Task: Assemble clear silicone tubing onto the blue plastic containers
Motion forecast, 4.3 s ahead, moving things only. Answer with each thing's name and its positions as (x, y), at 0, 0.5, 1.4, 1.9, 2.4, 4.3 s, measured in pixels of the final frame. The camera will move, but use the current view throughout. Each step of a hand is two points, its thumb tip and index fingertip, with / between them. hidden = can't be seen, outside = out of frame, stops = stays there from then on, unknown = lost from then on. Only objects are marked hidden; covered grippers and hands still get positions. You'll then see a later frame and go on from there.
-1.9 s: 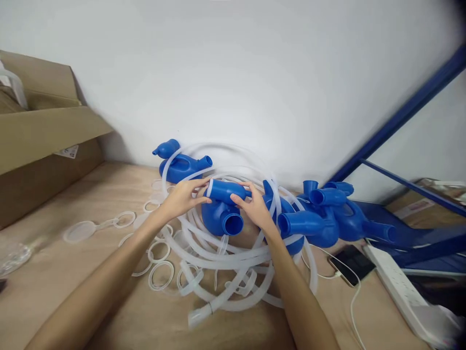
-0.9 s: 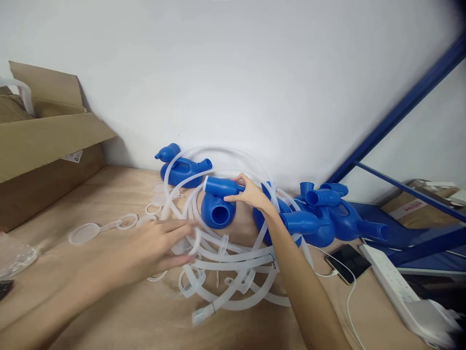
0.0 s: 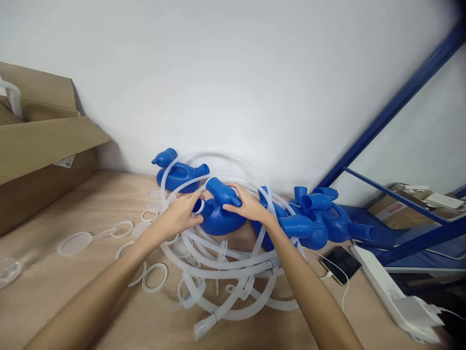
small blue funnel cup with hook handle: (221, 193) (220, 195) (220, 196) (221, 195) (221, 195) (242, 192)
translucent lid with tether loop: (155, 196) (155, 196) (155, 196) (155, 196) (154, 200) (188, 181)
left hand: (199, 214)/(205, 200) (210, 204)/(209, 193) (209, 204)/(214, 189) (205, 206)/(203, 186) (168, 205)/(164, 201) (195, 176)/(194, 173)
right hand: (222, 206)/(223, 185) (216, 213)/(220, 182) (218, 211)/(214, 195) (217, 212)/(217, 196) (215, 212)/(219, 199) (272, 190)/(216, 206)

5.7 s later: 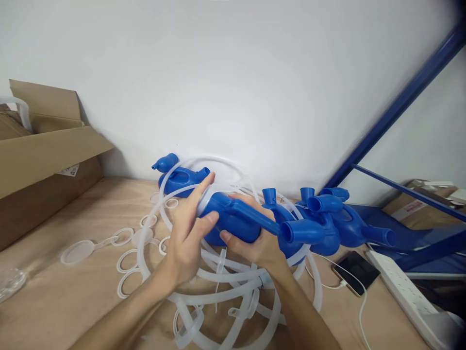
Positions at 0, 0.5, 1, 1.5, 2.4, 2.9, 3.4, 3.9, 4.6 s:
small blue funnel cup with hook handle: (233, 218) (226, 217) (223, 221) (224, 222) (220, 225) (219, 225) (219, 224) (219, 225) (229, 235)
translucent lid with tether loop: (206, 199) (202, 207) (204, 213) (211, 222) (202, 225) (201, 224) (202, 220) (204, 219) (214, 229)
left hand: (215, 210)/(214, 175) (216, 199)/(218, 194) (217, 202)/(226, 200) (225, 214)/(229, 220) (218, 225)/(223, 226) (220, 224)/(226, 222) (225, 220)/(233, 225) (229, 216)/(235, 215) (232, 217)/(237, 227)
right hand: (220, 231)/(225, 199) (219, 236)/(219, 193) (229, 209)/(228, 183) (235, 202)/(224, 206) (234, 233)/(228, 241) (220, 235)/(229, 235) (229, 243)/(234, 220) (234, 226)/(237, 220) (240, 230)/(241, 227)

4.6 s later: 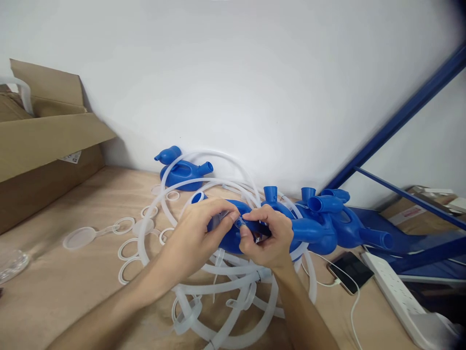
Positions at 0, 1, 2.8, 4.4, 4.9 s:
small blue funnel cup with hook handle: (234, 228) (236, 230) (115, 205) stops
translucent lid with tether loop: (220, 222) hidden (96, 202) stops
clear silicone tube with screw cap: (220, 270) (220, 270) (191, 213) hidden (154, 188)
left hand: (236, 212)/(240, 222) (231, 216)/(240, 222) (189, 224)/(199, 194) unknown
right hand: (244, 224)/(245, 221) (244, 222)/(249, 221) (220, 225)/(211, 210) (226, 219)/(224, 197) (226, 219)/(223, 197)

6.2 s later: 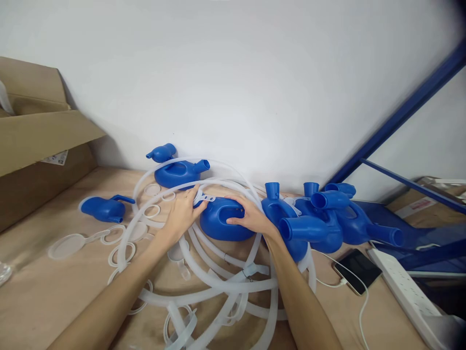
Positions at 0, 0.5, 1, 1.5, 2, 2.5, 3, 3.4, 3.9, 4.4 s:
left hand: (205, 199)/(201, 185) (206, 199)/(202, 183) (211, 202)/(207, 195) stops
right hand: (225, 220)/(223, 197) (223, 215)/(223, 198) (215, 194)/(209, 197) (216, 195)/(210, 197) (215, 198)/(209, 199) (213, 202)/(205, 195) (212, 200)/(209, 198) stops

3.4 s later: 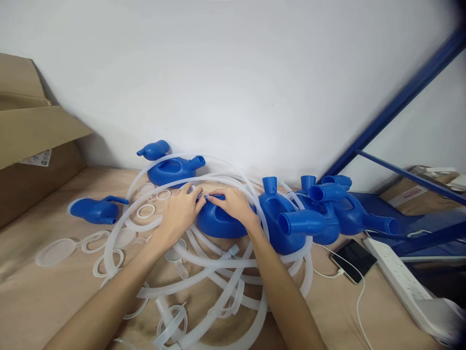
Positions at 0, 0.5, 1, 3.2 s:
large blue plastic container with handle: (221, 217) (221, 217) (222, 218) (302, 204)
clear silicone tube with screw cap: (160, 188) (160, 188) (160, 189) (201, 149)
left hand: (203, 195)/(201, 192) (203, 196)/(202, 191) (203, 195)/(201, 191) (158, 175)/(158, 170)
right hand: (208, 197)/(206, 195) (208, 198)/(205, 196) (208, 199)/(205, 195) (334, 175)/(328, 183)

